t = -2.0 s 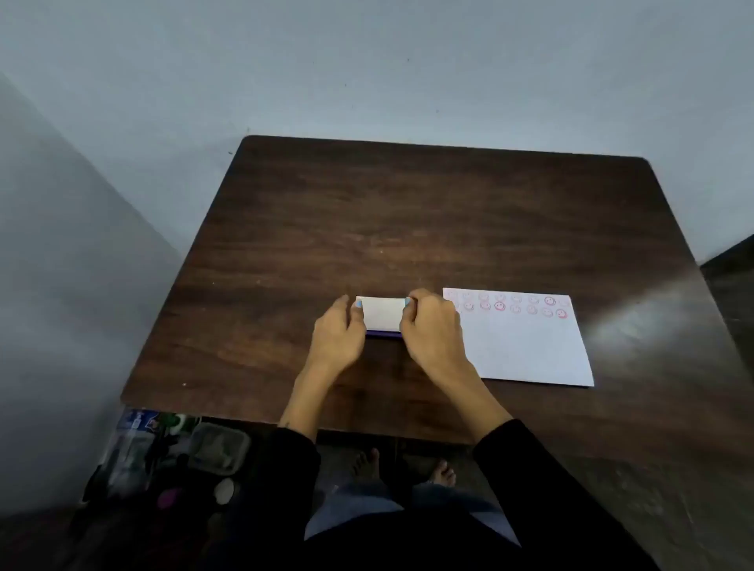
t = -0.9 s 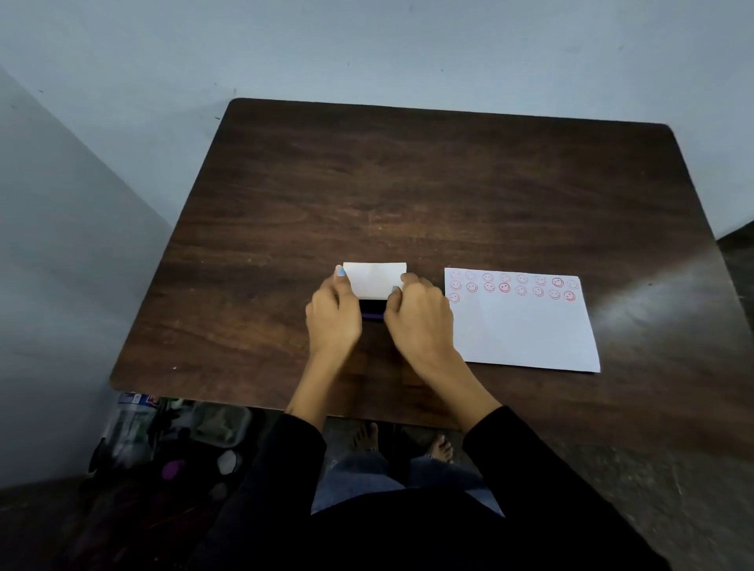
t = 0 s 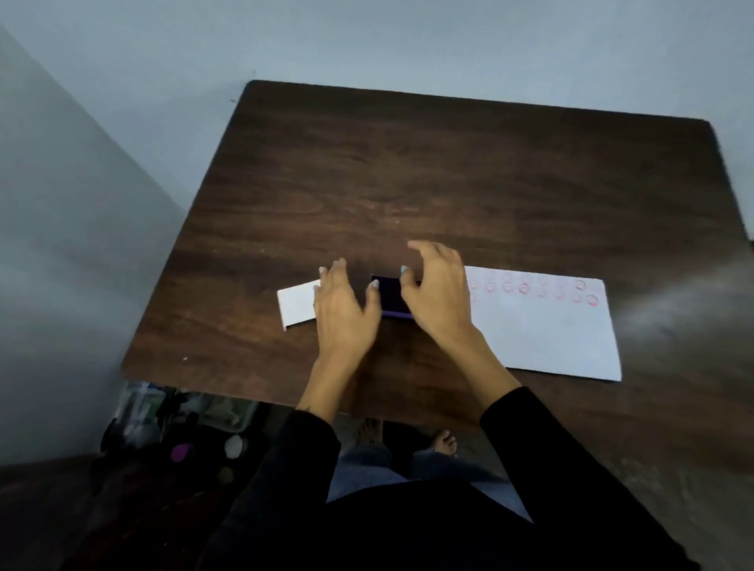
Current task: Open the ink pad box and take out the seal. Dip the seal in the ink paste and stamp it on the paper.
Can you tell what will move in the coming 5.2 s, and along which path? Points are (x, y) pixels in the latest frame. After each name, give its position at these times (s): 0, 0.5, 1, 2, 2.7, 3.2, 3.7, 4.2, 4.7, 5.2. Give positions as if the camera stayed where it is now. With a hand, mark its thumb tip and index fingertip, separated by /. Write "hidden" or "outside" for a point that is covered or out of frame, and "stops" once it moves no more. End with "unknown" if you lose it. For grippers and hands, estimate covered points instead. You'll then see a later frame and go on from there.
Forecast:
small blue seal stamp: (441, 292) (444, 287) (453, 271) (489, 245) (470, 253) (405, 284) (390, 293) stops
round blue stamp cap: (437, 298) (438, 294) (446, 280) (454, 306) (452, 318) stops
left hand: (370, 281)/(336, 260) (439, 302)/(429, 273) (447, 281)/(435, 270) (455, 311)/(444, 295) (402, 322)/(367, 257) (386, 322)/(366, 263) (387, 316)/(370, 263) (387, 318)/(373, 269) stops
right hand: (409, 267)/(410, 241) (441, 288)/(444, 284) (445, 268)/(452, 264) (493, 247)/(488, 231) (475, 249)/(464, 245) (410, 288)/(409, 268) (396, 292)/(392, 274) (390, 295)/(390, 285) (390, 294)/(387, 279) (389, 293)/(386, 278)

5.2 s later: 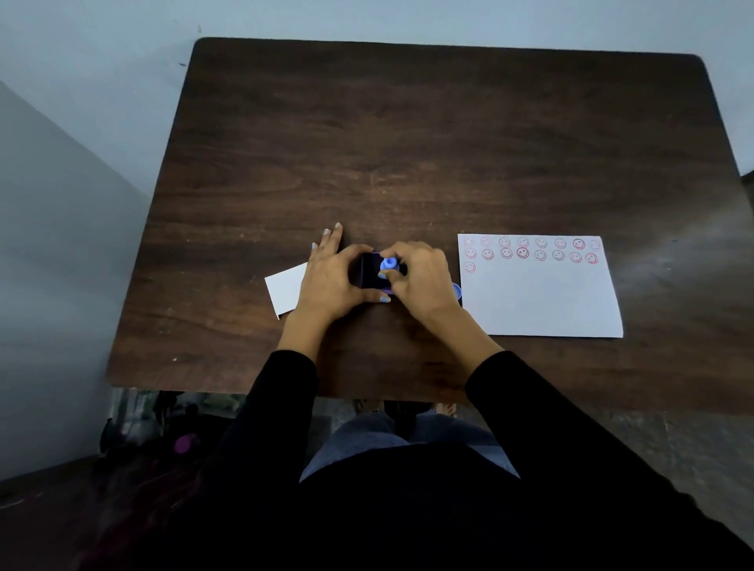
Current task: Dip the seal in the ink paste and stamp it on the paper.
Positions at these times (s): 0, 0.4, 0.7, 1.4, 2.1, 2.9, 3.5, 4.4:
small blue seal stamp: (389, 266) (390, 264) (493, 228) (525, 251) (502, 264) (495, 266) (497, 268) (611, 234)
left hand: (387, 296)/(369, 245) (388, 295)/(364, 235) (454, 293)/(435, 256) (473, 288)/(458, 233) (475, 295)/(466, 235) (475, 297)/(462, 236) (476, 298)/(464, 238) (480, 282)/(461, 222)
right hand: (387, 270)/(383, 254) (386, 268)/(385, 255) (497, 228)/(499, 222) (530, 246)/(530, 243) (496, 265)/(510, 252) (484, 265)/(497, 254) (482, 269)/(496, 259) (608, 225)/(611, 231)

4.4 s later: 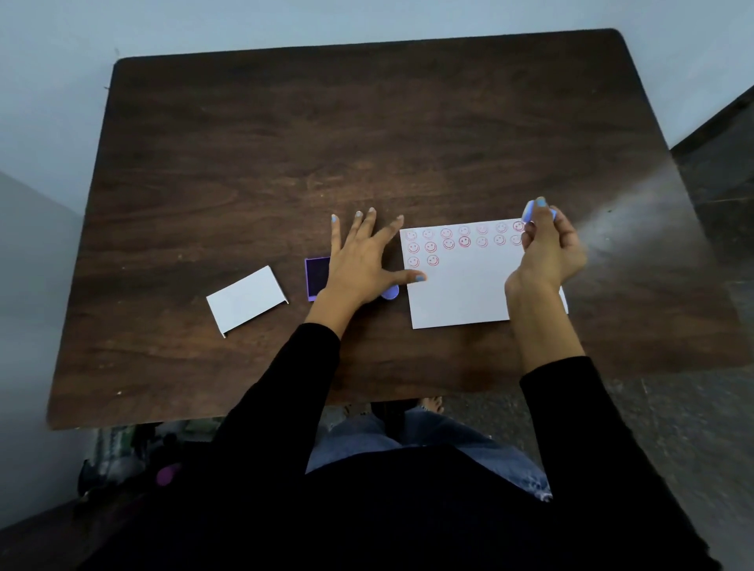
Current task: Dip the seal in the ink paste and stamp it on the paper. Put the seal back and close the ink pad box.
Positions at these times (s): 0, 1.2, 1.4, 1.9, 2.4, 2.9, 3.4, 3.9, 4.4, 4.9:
white ink pad lid: (246, 299) (246, 299) (246, 299) (246, 299) (246, 299) (246, 299) (246, 299) (243, 296) (325, 256) (335, 269)
small blue seal stamp: (535, 212) (371, 199) (362, 206) (367, 210) (375, 220) (389, 258) stops
round blue stamp cap: (390, 292) (353, 220) (348, 222) (355, 218) (365, 230) (385, 266) (382, 267) (382, 267) hidden hidden
left hand: (423, 274)/(399, 216) (359, 229)/(353, 208) (359, 229)/(348, 210) (364, 227)/(349, 208) (368, 246)/(351, 217) (328, 236)/(319, 224) (187, 266)/(215, 289) (206, 265)/(218, 293) (301, 262)/(283, 244) (312, 280)/(294, 254)
right hand: (534, 204)/(538, 209) (364, 202)/(367, 183) (354, 207)/(357, 191) (364, 211)/(367, 195) (369, 227)/(373, 210) (392, 264)/(379, 255) (292, 280)/(277, 260) (274, 313)/(263, 268) (346, 275)/(353, 241) (355, 283)/(365, 255)

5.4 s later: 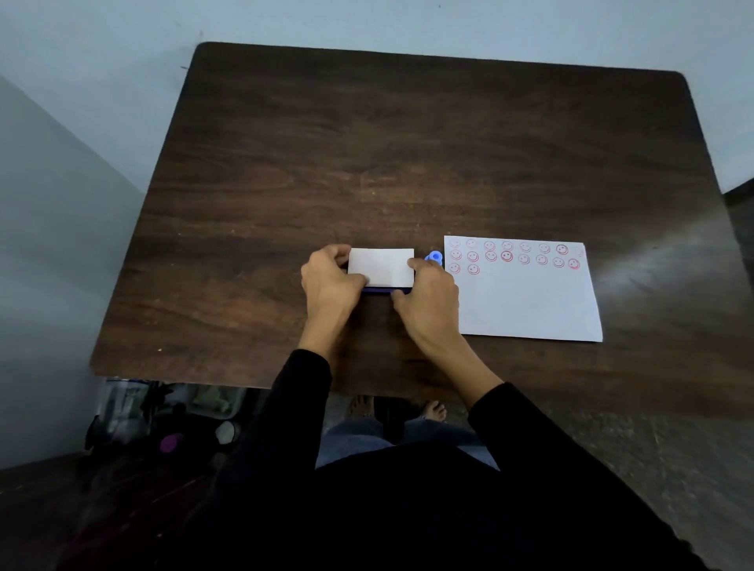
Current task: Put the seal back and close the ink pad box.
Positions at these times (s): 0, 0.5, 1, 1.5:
left hand: (368, 278)/(348, 252) (374, 280)/(347, 247) (373, 282)/(348, 251) (373, 293)/(347, 252)

